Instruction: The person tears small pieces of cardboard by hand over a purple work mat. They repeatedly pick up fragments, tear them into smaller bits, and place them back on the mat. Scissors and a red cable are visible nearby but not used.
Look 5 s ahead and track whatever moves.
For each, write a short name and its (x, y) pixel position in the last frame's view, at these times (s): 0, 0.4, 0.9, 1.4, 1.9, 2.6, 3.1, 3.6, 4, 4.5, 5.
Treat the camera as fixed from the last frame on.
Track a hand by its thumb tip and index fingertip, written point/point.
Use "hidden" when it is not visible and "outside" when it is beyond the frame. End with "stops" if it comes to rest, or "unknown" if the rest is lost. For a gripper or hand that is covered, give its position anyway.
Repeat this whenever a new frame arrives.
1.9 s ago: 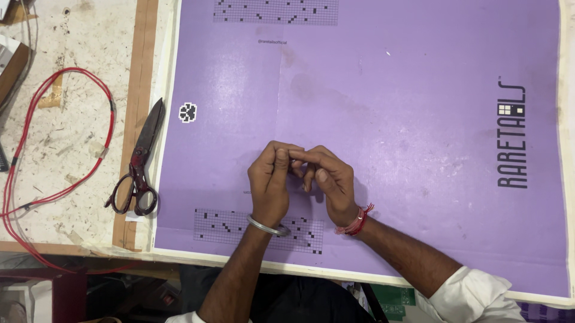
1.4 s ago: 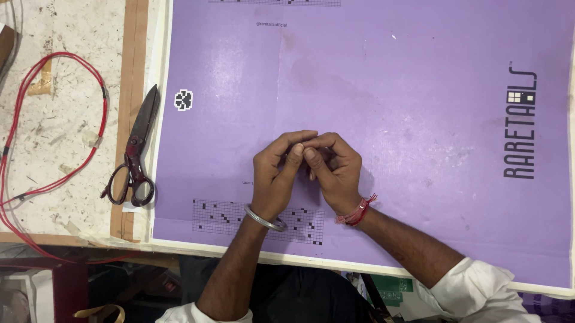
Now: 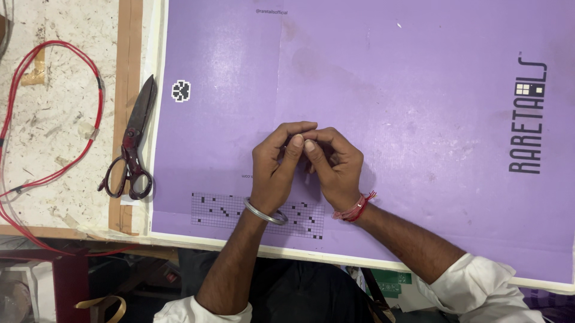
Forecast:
left hand: (300, 136)/(313, 127) (301, 136)/(313, 127) (302, 136)/(313, 127) (263, 126)/(291, 111) (213, 129)/(287, 98) (215, 131)/(293, 101) (217, 132)/(290, 99) (220, 135)/(286, 102) (270, 132)/(287, 112) (304, 140)/(309, 129) (306, 142)/(306, 126)
right hand: (308, 143)/(303, 137) (308, 143)/(303, 139) (314, 140)/(304, 139) (313, 147)/(303, 137) (316, 142)/(305, 136) (313, 142)/(313, 127) (310, 145)/(306, 137) (309, 145)/(306, 136) (309, 145)/(297, 141) (310, 146)/(302, 146) (312, 146)/(306, 153)

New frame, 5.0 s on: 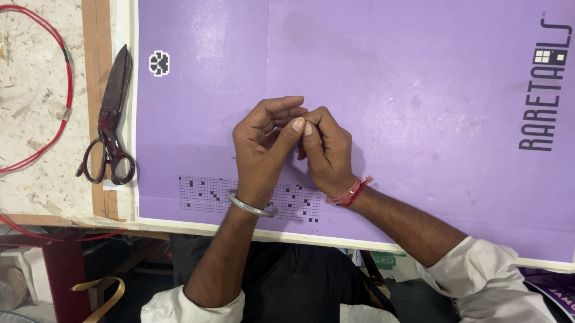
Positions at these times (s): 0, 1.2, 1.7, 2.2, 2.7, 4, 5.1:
left hand: (300, 120)/(299, 101) (298, 118)/(303, 104) (301, 117)/(306, 104) (300, 115)/(308, 108) (304, 116)/(310, 104) (301, 119)/(308, 98) (300, 119)/(307, 99)
right hand: (306, 123)/(300, 132) (306, 124)/(301, 125) (308, 119)/(300, 121) (309, 122)/(299, 126) (314, 121)/(303, 129) (308, 128)/(308, 124) (319, 124)/(307, 126)

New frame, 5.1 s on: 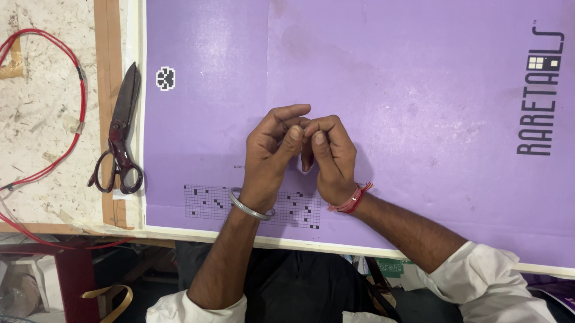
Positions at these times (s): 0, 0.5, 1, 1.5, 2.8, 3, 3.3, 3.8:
left hand: (299, 128)/(306, 109) (300, 130)/(304, 109) (301, 133)/(308, 111) (278, 118)/(303, 110) (297, 131)/(307, 110) (297, 131)/(309, 110) (297, 128)/(309, 111) (308, 134)/(314, 111)
right hand: (318, 133)/(307, 135) (310, 135)/(306, 136) (310, 139)/(306, 144) (314, 141)/(306, 154) (307, 138)/(296, 150) (307, 138)/(297, 150) (313, 140)/(303, 149) (313, 141)/(300, 144)

